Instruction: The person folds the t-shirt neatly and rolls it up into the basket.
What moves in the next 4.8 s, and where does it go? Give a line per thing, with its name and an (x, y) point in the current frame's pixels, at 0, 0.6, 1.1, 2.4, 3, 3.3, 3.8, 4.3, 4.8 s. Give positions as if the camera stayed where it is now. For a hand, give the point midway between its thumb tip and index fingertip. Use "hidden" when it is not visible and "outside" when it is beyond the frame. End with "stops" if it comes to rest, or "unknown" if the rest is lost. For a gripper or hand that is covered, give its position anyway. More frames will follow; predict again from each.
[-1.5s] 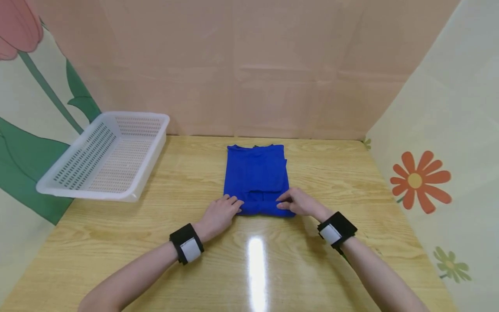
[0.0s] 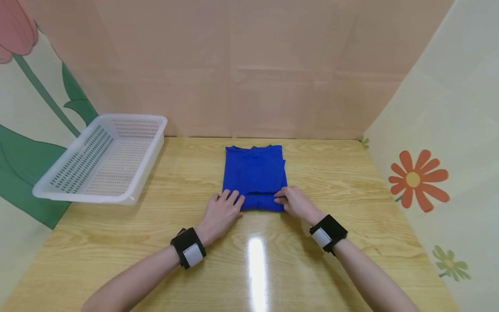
blue t-shirt: (255, 179) (255, 177) (255, 175) (255, 172) (254, 170) (254, 170) (254, 169) stops
left hand: (255, 204) (251, 199) (251, 196) (255, 187) (254, 182) (254, 180) (255, 178) (258, 179) (257, 173)
right hand: (288, 199) (286, 198) (283, 199) (282, 187) (280, 187) (281, 186) (281, 181) (281, 177) (279, 176)

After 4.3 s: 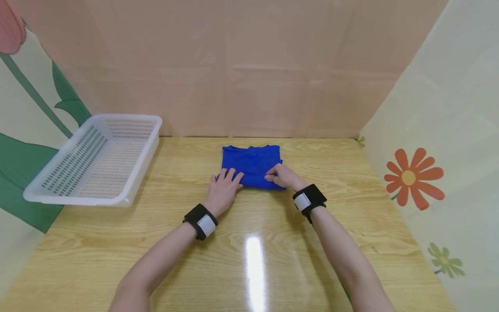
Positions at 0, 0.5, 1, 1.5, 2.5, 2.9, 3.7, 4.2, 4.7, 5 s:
blue t-shirt: (251, 168) (251, 166) (252, 165) (252, 164) (252, 162) (251, 161) (251, 158) (253, 162) (253, 165) (253, 167)
left hand: (255, 179) (254, 173) (254, 170) (258, 172) (258, 162) (260, 163) (258, 159) (258, 157) (257, 163) (256, 164)
right hand: (278, 177) (276, 175) (277, 175) (276, 170) (274, 168) (276, 165) (274, 160) stops

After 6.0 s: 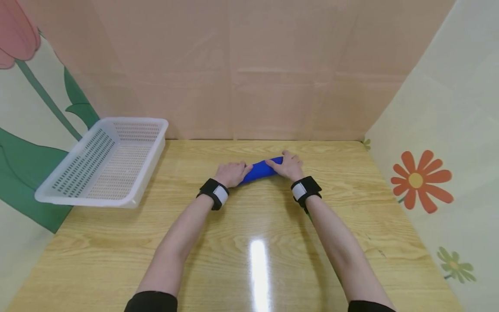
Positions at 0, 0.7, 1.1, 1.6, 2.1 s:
blue t-shirt: (259, 171) (257, 176) (254, 175) (232, 165) (188, 151)
left hand: (260, 169) (265, 178) (264, 175) (247, 167) (207, 152)
right hand: (287, 157) (288, 158) (277, 153) (256, 138) (219, 127)

